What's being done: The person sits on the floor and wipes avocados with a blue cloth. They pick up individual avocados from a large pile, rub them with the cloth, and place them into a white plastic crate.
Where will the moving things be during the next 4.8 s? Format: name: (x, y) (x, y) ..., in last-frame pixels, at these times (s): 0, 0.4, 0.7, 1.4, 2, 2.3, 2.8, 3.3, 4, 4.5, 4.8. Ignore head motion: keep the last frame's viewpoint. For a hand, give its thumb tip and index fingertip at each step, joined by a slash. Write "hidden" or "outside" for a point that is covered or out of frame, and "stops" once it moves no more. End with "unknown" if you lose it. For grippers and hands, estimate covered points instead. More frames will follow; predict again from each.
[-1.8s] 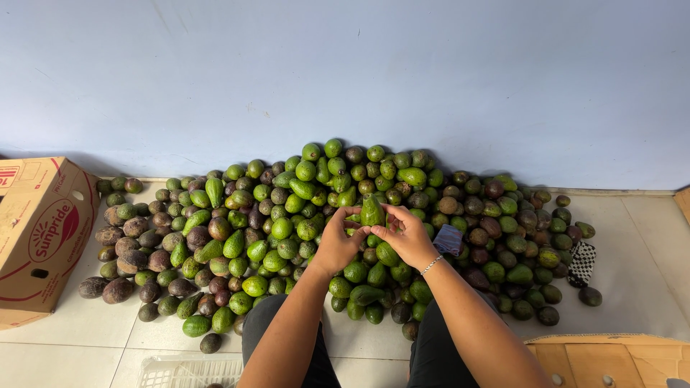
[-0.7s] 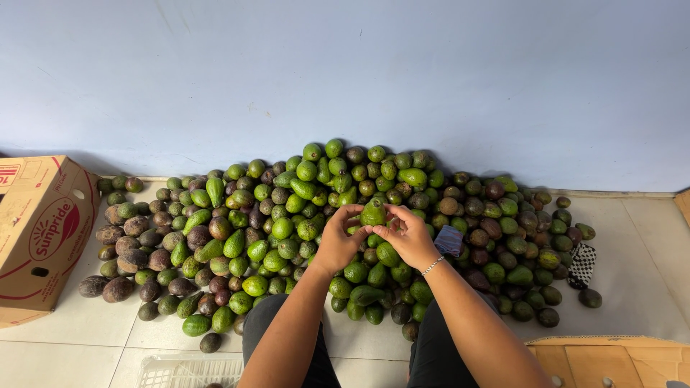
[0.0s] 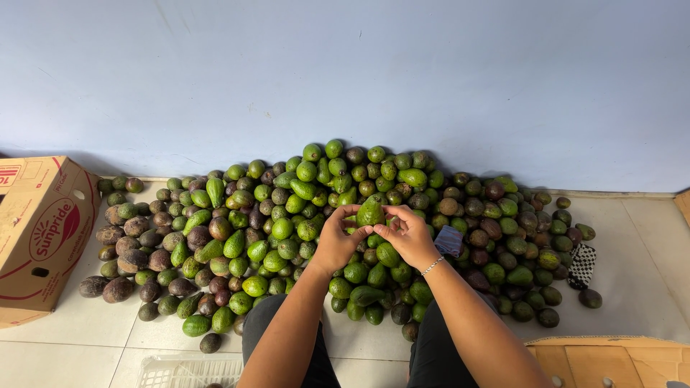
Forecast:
right hand: (378, 226)/(382, 210) (381, 220)/(382, 207) (376, 225)/(381, 208) (381, 224)/(383, 205) (377, 226)/(381, 204) (382, 219)/(388, 196) (393, 214)/(380, 207) (373, 226)/(378, 209) (372, 226)/(379, 209) (378, 219)/(380, 206) (373, 225)/(378, 207)

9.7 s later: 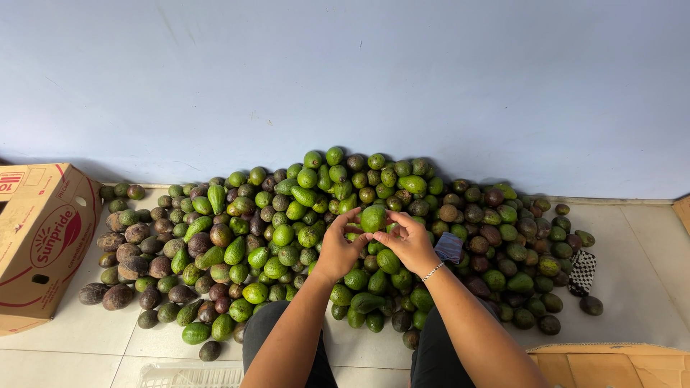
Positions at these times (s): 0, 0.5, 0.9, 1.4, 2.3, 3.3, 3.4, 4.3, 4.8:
pear-shaped green avocado: (373, 219) (373, 216) (373, 220) (368, 221) (227, 292) outside stops
round dark green avocado: hidden hidden hidden hidden hidden (358, 220) (358, 220) (358, 220) (375, 215)
left hand: (370, 231)/(358, 210) (367, 230)/(359, 216) (374, 232)/(360, 212) (376, 236)/(362, 212) (234, 299)/(214, 301) outside outside (364, 227)/(358, 216) (376, 225)/(369, 208)
right hand: (376, 233)/(383, 213) (380, 225)/(381, 210) (375, 232)/(379, 213) (379, 228)/(381, 210) (389, 226)/(387, 213) (413, 212)/(409, 209) (417, 212)/(413, 208) (423, 236)/(426, 224) (429, 229)/(429, 213)

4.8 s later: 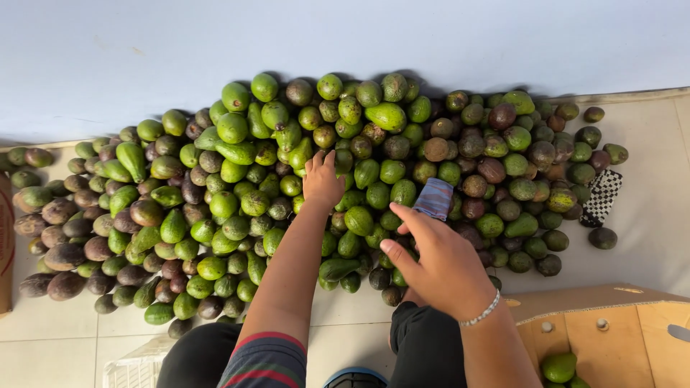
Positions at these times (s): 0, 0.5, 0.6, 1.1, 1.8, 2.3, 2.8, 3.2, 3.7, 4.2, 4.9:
round dark green avocado: (341, 161) (336, 160) (331, 157) (256, 185) (237, 218) (262, 216) (269, 216) (270, 213) (298, 245) (312, 238) (309, 242)
blue cloth: (433, 200) (433, 200) (433, 200) (433, 200) (433, 200) (435, 196) (438, 195) (442, 195) (395, 176) (340, 219) (341, 225)
left hand: (342, 177)/(331, 154) (347, 170)/(327, 147) (345, 168)/(321, 144) (279, 208)/(231, 159) (249, 231)/(217, 199) (276, 227)/(245, 191) (283, 231)/(252, 191) (285, 227)/(255, 190) (313, 279)/(280, 209) (321, 262)/(292, 214) (325, 268)/(288, 222)
right hand: (390, 244)/(395, 207) (385, 242)/(388, 203) (385, 241)/(387, 205) (370, 244)/(372, 211) (457, 187)/(459, 181) (434, 209)/(457, 203) (434, 204)/(449, 203) (442, 207)/(441, 203) (390, 200)/(394, 172) (321, 233)/(330, 211) (336, 229)/(320, 199)

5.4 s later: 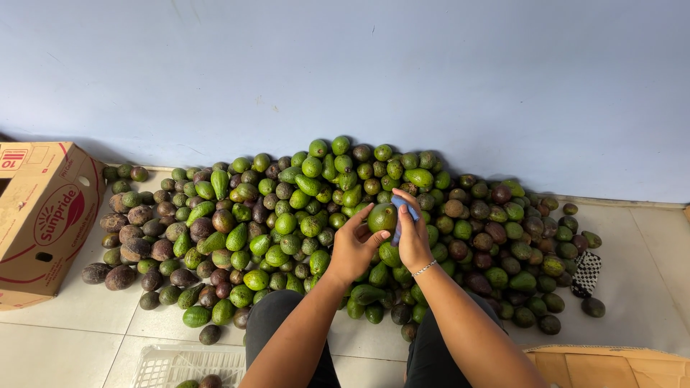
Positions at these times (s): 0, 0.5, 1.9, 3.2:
right hand: (407, 205)/(396, 192) (400, 210)/(389, 195) (399, 214)/(389, 198) (395, 214)/(383, 194)

